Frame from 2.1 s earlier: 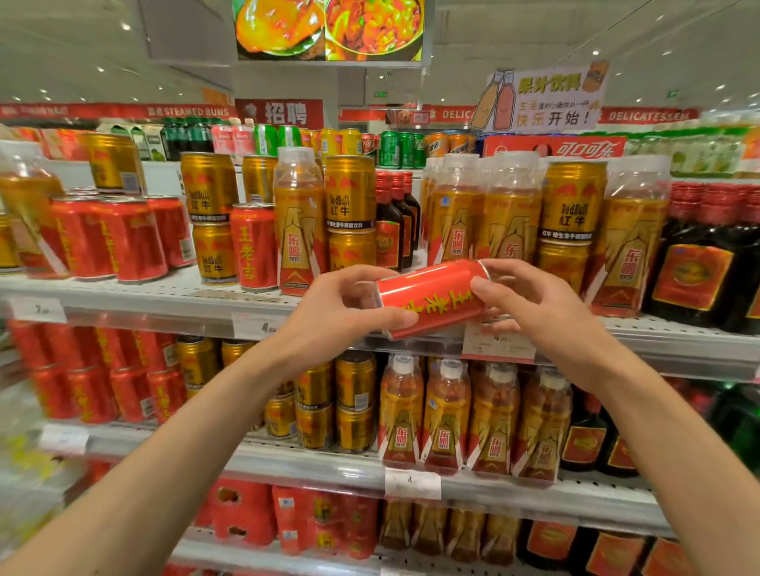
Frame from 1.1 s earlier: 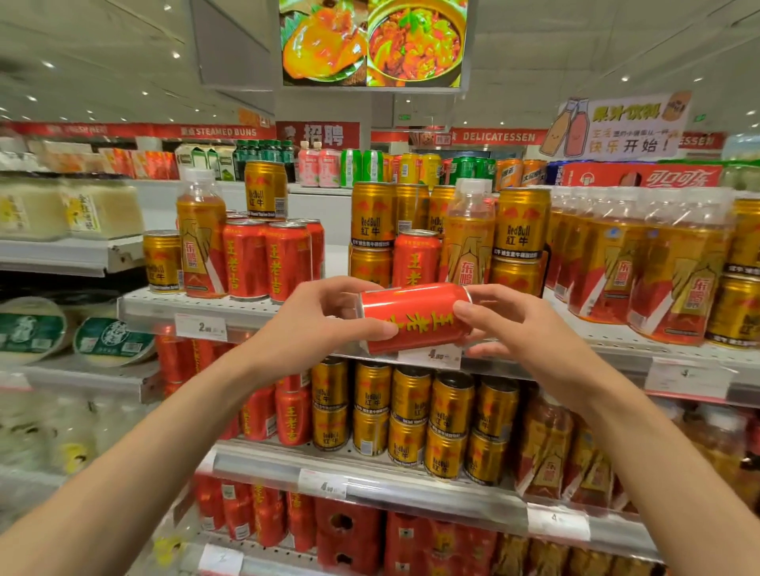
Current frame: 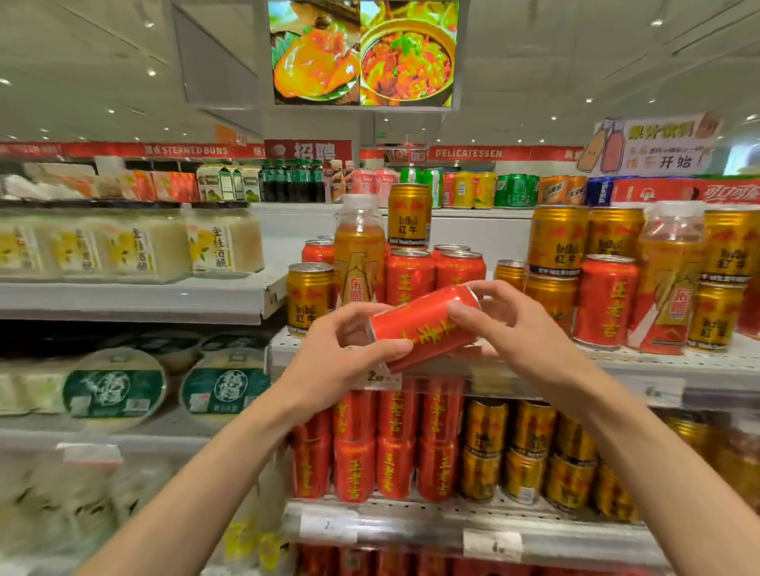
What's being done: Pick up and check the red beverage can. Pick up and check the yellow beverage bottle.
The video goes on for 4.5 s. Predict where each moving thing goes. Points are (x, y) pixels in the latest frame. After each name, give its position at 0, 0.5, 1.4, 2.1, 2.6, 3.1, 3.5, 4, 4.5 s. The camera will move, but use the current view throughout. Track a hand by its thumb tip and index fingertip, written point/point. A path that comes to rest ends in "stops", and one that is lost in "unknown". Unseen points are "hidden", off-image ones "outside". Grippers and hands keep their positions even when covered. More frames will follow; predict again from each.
red Wanglaoji can: (425, 327) (429, 321) (438, 323) (354, 294) (355, 291) (361, 286) stops
yellow Dongpeng drink bottle: (360, 255) (360, 255) (337, 270) (268, 305) (277, 303) (297, 318) (356, 356) (527, 371) outside
left hand: (411, 347)/(395, 313) (367, 283)/(338, 245) (362, 249)/(318, 211) (294, 277)/(250, 230) (303, 274)/(258, 230) (303, 280)/(273, 253) (357, 319)/(330, 300) (532, 329)/(479, 313) outside
right hand: (456, 305)/(454, 289) (441, 281)/(440, 267) (439, 286)/(441, 264) (330, 290)/(343, 246) (343, 284)/(351, 242) (343, 327)/(350, 292) (363, 421)/(373, 349) (557, 444)/(548, 363) outside

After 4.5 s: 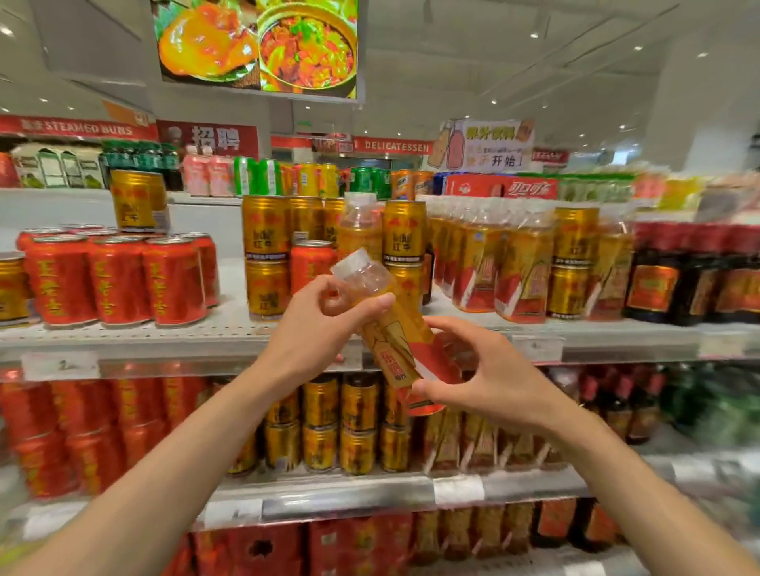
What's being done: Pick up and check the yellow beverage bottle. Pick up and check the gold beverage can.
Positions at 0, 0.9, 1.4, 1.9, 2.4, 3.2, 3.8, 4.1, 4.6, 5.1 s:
yellow Dongpeng drink bottle: (395, 333) (510, 273) (503, 259) (495, 265) (494, 265) (493, 258) stops
gold Red Bull can: (575, 236) (575, 236) (575, 236) (575, 236) (575, 236) (575, 236) (584, 234) (594, 232) (608, 268) (568, 312)
left hand: (391, 292)/(366, 286) (521, 259)/(494, 217) (523, 266)/(497, 228) (514, 272)/(477, 219) (508, 286)/(473, 227) (539, 270)/(541, 242) (536, 269)/(538, 238) (541, 270)/(539, 240) (611, 299)/(578, 255) (580, 348)/(556, 295)
right hand: (414, 387)/(414, 319) (528, 314)/(532, 269) (531, 293)/(524, 254) (534, 301)/(537, 290) (529, 299)/(547, 291) (601, 251)/(603, 235) (595, 232)/(611, 207) (605, 231)/(626, 217) (648, 246)/(651, 253) (608, 295)/(609, 308)

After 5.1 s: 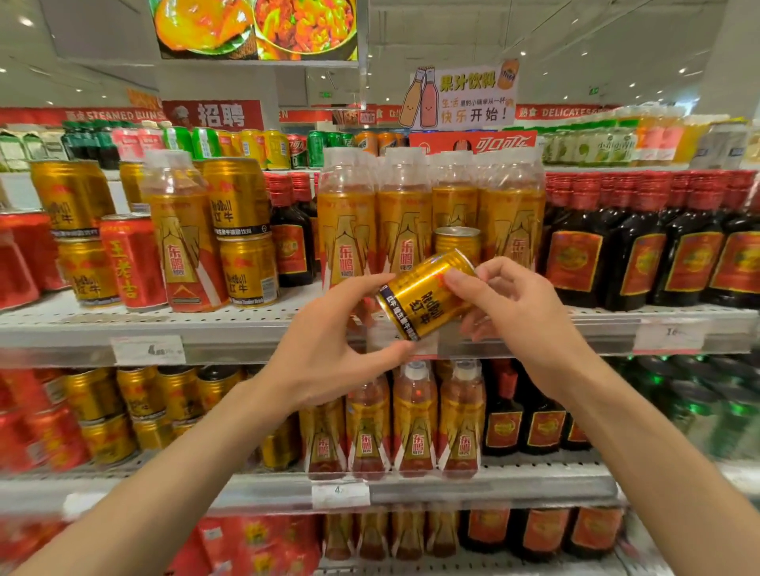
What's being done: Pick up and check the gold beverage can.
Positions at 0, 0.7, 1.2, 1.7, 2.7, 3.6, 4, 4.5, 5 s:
gold Red Bull can: (429, 295) (128, 315) (102, 298) (75, 292) (49, 279) (82, 273) (143, 278) (175, 280) (190, 273)
yellow Dongpeng drink bottle: (184, 232) (184, 232) (184, 232) (184, 232) (184, 232) (161, 236) (210, 263) (251, 320) (247, 330)
left hand: (412, 344)/(401, 274) (66, 369)/(72, 296) (51, 342)/(49, 287) (39, 330)/(59, 271) (13, 305)/(22, 269) (42, 301)/(57, 261) (119, 304)/(112, 266) (161, 310)/(128, 236) (173, 293)/(159, 219)
right hand: (450, 273)/(467, 290) (84, 290)/(149, 317) (79, 264)/(117, 293) (28, 251)/(85, 273) (113, 225)/(118, 192) (93, 216)/(108, 146) (135, 216)/(166, 133) (189, 278)/(222, 202) (185, 286)/(218, 216)

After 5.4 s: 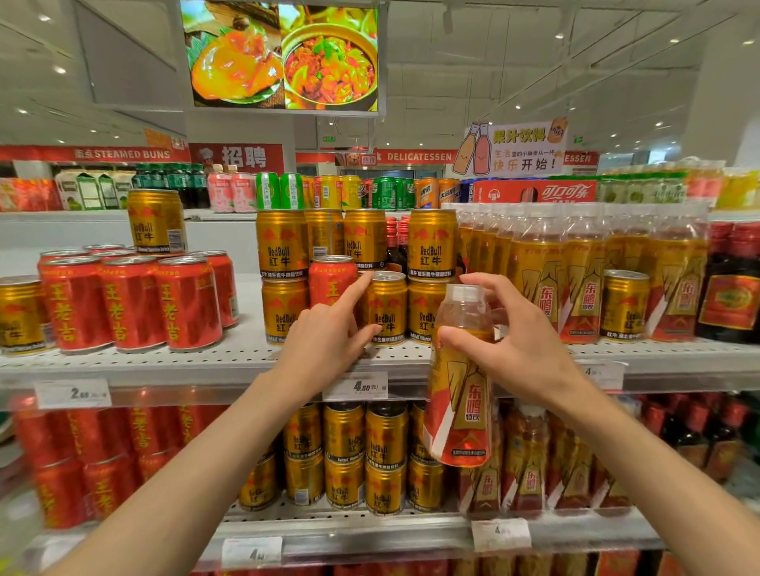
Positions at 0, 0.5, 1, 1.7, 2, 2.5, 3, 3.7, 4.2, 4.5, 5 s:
yellow Dongpeng drink bottle: (461, 375) (414, 407) (466, 410) outside outside outside outside outside (678, 276) (655, 277) (653, 276)
gold Red Bull can: (623, 304) (623, 304) (623, 304) (623, 304) (623, 304) (623, 304) (638, 304) (621, 298) (591, 312) (590, 313) (593, 320)
left hand: (381, 323)/(368, 263) (396, 438)/(394, 390) (438, 417)/(428, 377) (729, 351)/(677, 321) (737, 342)/(677, 311) (658, 294)/(642, 264) (684, 304)/(653, 283) (686, 287)/(626, 241) (649, 297)/(593, 256) (648, 299)/(591, 257) (649, 307)/(602, 266)
right hand: (443, 331)/(462, 273) (439, 345)/(468, 314) (518, 352)/(533, 344) outside outside (754, 282)/(759, 267) outside outside (658, 228)/(680, 190) (641, 227)/(657, 190) (652, 323)/(678, 260)

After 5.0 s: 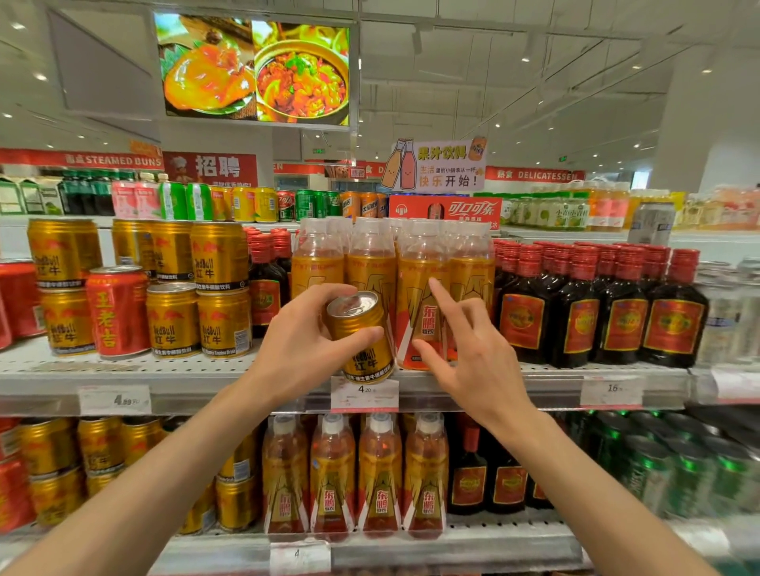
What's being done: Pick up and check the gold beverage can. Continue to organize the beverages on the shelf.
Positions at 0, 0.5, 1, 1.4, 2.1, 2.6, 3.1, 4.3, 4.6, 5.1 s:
gold Red Bull can: (360, 337) (360, 336) (376, 364) (404, 407) (206, 414) (102, 366) (109, 320) (166, 255) stops
left hand: (380, 326)/(358, 284) (377, 326)/(356, 284) (382, 344)/(362, 310) (395, 392)/(382, 360) (145, 395)/(182, 364) (32, 336)/(70, 334) (60, 312)/(91, 287) (151, 253)/(154, 204) (155, 259)/(149, 199) (84, 289)/(91, 250)
right hand: (417, 342)/(438, 279) (413, 330)/(442, 270) (404, 399)/(407, 347) (426, 448)/(421, 387) (186, 454)/(209, 388) (62, 400)/(111, 344) (85, 346)/(108, 307) (190, 309)/(217, 293) (192, 310)/(221, 291) (198, 319)/(216, 301)

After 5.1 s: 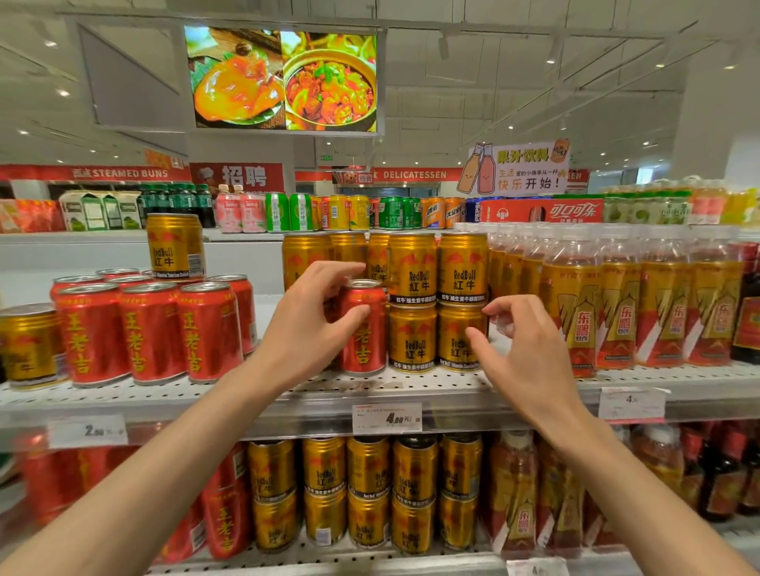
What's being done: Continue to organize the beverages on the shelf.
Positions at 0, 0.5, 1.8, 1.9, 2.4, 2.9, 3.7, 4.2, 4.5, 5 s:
red Wanglaoji can: (362, 327) (358, 327) (389, 349) (389, 350) (279, 349) (105, 347) (97, 352) (103, 353) (87, 349) (11, 342)
gold Red Bull can: (31, 346) (31, 346) (31, 346) (31, 346) (31, 346) (31, 346) (35, 345) (7, 339) outside outside
left hand: (366, 304)/(365, 264) (290, 376)/(290, 359) (364, 389)/(354, 332) (359, 384)/(349, 330) (222, 381)/(224, 328) (18, 381)/(34, 321) (41, 327)/(47, 293) (10, 334)/(25, 281) outside outside
right hand: (468, 331)/(484, 313) (352, 316)/(362, 285) (413, 306)/(435, 338) (416, 307)/(428, 337) (288, 306)/(308, 321) (58, 321)/(105, 311) (38, 316)/(84, 298) (41, 317)/(99, 292) (19, 313)/(77, 285) outside

